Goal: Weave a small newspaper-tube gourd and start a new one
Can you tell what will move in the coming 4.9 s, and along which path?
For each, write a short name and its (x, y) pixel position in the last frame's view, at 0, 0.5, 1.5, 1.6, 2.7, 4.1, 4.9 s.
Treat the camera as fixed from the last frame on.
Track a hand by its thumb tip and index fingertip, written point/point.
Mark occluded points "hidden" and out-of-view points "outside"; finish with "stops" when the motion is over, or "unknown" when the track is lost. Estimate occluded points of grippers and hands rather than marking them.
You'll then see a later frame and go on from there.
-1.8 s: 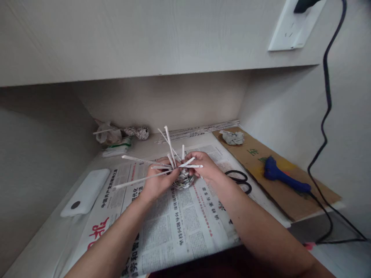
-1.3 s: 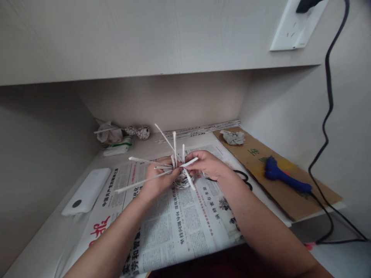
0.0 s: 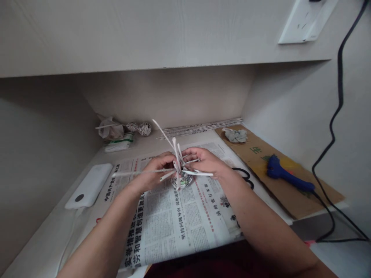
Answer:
left hand: (181, 175)/(180, 171) (182, 172)/(182, 164) (182, 162)/(179, 162) (181, 161)/(179, 161) (178, 165)/(175, 165) (179, 169)/(181, 165) (182, 167)/(179, 166)
right hand: (186, 168)/(181, 156) (186, 164)/(181, 156) (183, 163)/(181, 157) (183, 162)/(182, 157) (186, 165)/(181, 168) (187, 167)/(184, 168) (186, 162)/(188, 161)

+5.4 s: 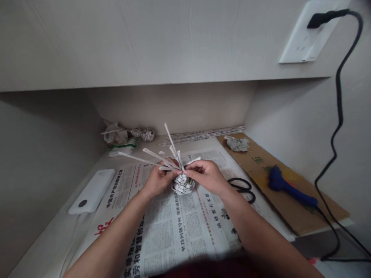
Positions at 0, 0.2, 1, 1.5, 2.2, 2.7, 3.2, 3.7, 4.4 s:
woven newspaper-tube gourd with protruding strands: (183, 181) (183, 182) (185, 183) (185, 184) (184, 184) (184, 186) (184, 191) (183, 193) (183, 194)
left hand: (182, 171)/(178, 172) (183, 172)/(179, 173) (184, 174)/(178, 174) (184, 174)/(177, 173) (186, 176)/(181, 166) (186, 176)/(184, 171) (186, 174)/(184, 172) (186, 176)/(185, 173) (188, 176)/(186, 175)
right hand: (185, 172)/(184, 170) (184, 174)/(185, 172) (189, 172)/(190, 171) (187, 171)/(188, 169) (185, 169)/(188, 169) (189, 174)/(189, 171) (193, 189)/(199, 202) (191, 180)/(189, 178) (189, 174)/(189, 179)

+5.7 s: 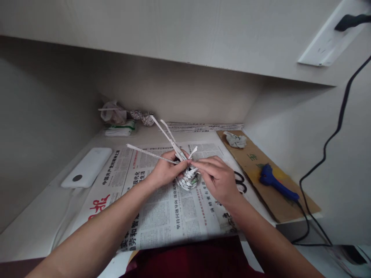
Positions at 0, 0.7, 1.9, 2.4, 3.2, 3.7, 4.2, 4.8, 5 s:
right hand: (202, 168)/(191, 163) (197, 169)/(194, 171) (190, 175)/(189, 169) (193, 176)/(189, 166) (198, 172)/(194, 166) (196, 170)/(191, 169) (197, 173)/(193, 174) (190, 180)/(192, 176) (194, 171)/(191, 166)

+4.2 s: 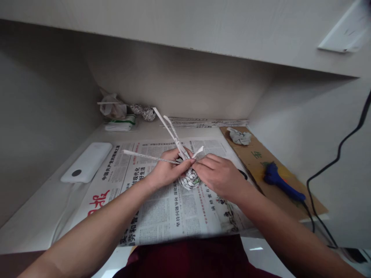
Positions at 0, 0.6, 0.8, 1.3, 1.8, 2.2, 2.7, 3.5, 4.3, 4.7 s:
woven newspaper-tube gourd with protruding strands: (189, 176) (187, 176) (187, 176) (187, 173) (186, 173) (185, 173) (185, 172) (184, 171) (180, 170) (183, 169)
left hand: (194, 160)/(193, 159) (193, 159)/(192, 158) (192, 157)/(192, 155) (193, 158)/(193, 158) (191, 155)/(190, 154) (191, 156)/(192, 155) (190, 154)/(189, 153) (190, 155)/(190, 153) (187, 151)/(187, 149) (187, 150)/(185, 149)
right hand: (199, 171)/(195, 171) (191, 179)/(194, 174) (196, 169)/(193, 164) (196, 168)/(196, 169) (194, 167)/(191, 171) (193, 167)/(189, 170) (194, 168)/(191, 170) (188, 176)/(187, 170) (185, 172)/(186, 170) (190, 159)/(190, 158)

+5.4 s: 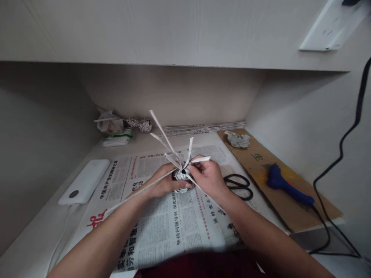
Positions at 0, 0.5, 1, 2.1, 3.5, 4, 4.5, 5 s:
woven newspaper-tube gourd with protruding strands: (181, 178) (183, 180) (183, 179) (185, 178) (187, 183) (187, 185) (186, 189) (185, 190)
left hand: (190, 186)/(193, 171) (190, 180)/(193, 169) (192, 182)/(194, 178) (192, 185)/(189, 168) (197, 191)/(189, 172) (197, 189)/(192, 171) (194, 184)/(191, 173) (193, 181)/(191, 172)
right hand: (189, 166)/(188, 167) (190, 165)/(192, 166) (195, 166)/(196, 160) (195, 173)/(198, 170) (197, 167)/(203, 169) (195, 166)/(197, 167) (198, 168)/(199, 169) (205, 169)/(198, 170)

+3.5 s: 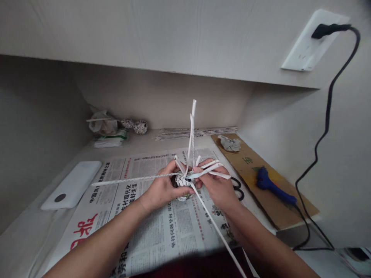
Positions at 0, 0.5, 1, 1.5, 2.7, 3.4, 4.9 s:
woven newspaper-tube gourd with protruding strands: (183, 184) (184, 186) (183, 189) (182, 190) (179, 193) (180, 190) (180, 186)
left hand: (193, 191)/(186, 174) (193, 190)/(188, 172) (190, 185)/(187, 174) (189, 182)/(187, 173) (187, 187)/(191, 167) (192, 192)/(191, 164) (190, 185)/(188, 159)
right hand: (194, 168)/(199, 170) (192, 168)/(193, 168) (195, 169)/(195, 171) (201, 171)/(194, 171) (194, 179)/(191, 178) (196, 188)/(192, 186) (194, 183)/(186, 176)

